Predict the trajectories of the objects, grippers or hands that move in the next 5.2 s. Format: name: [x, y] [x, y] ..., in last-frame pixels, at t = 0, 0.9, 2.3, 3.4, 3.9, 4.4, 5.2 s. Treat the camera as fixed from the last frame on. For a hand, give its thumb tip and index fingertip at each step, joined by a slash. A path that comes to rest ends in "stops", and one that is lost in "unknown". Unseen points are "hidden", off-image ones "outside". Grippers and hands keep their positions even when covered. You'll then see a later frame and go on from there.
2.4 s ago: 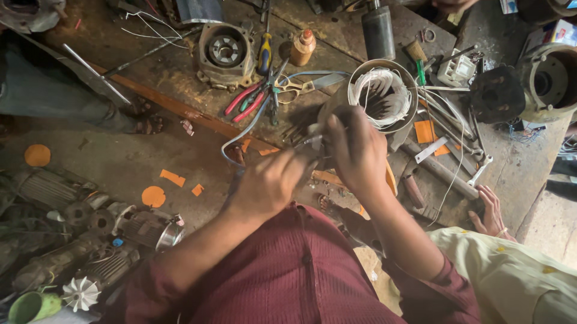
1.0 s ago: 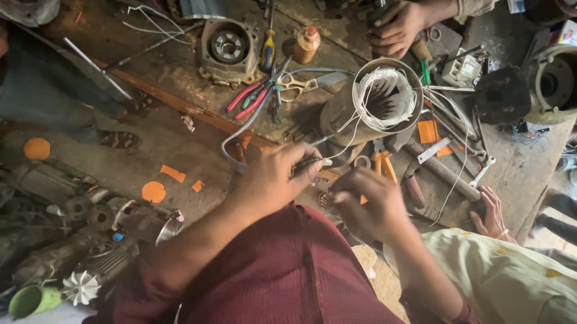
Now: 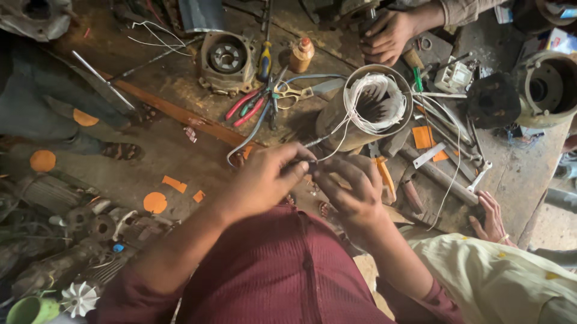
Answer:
grey power cable: [231, 153] [229, 156] [228, 146] [221, 137] [228, 145] [229, 147] [223, 142]
white lead wire with taped splice: [336, 149] [341, 131] hidden hidden [342, 134] stops
white lead wire with taped splice: [323, 139] [318, 143] [320, 138] [307, 139] [328, 136] [324, 138] [328, 134]
right hand: [322, 195]/[318, 173] [322, 165]/[319, 157] [359, 140]/[350, 123] [328, 143]/[327, 134] [326, 169]/[321, 161] [325, 164]/[321, 158] [322, 164]/[324, 149]

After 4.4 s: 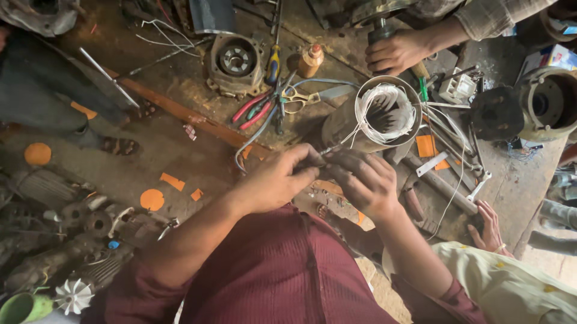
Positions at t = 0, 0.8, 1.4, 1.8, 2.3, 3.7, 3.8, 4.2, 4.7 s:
black electrical tape roll: hidden hidden hidden hidden hidden hidden hidden [387, 176] [362, 187]
grey power cable: [239, 152] [233, 147] [236, 142] [241, 142] [255, 150] [273, 150] [270, 155] [271, 161] [277, 147]
white lead wire with taped splice: [352, 144] [349, 141] [349, 150] [349, 156] [348, 163] [369, 150] [365, 150] [352, 168] [354, 165]
left hand: [317, 172]/[319, 166] [322, 171]/[320, 166] [314, 178]/[321, 157] [316, 183]/[328, 167] [333, 168]/[329, 168] [288, 169]/[297, 157] [291, 178]/[299, 164] [308, 196]/[309, 190] [293, 177]/[289, 167]
right hand: [334, 173]/[331, 168] [332, 173]/[334, 159] [335, 159]/[335, 144] [337, 162]/[339, 152] [327, 178]/[324, 174] [361, 160]/[352, 154] [359, 162]/[350, 156] [375, 174]/[378, 165] [356, 196]/[357, 183]

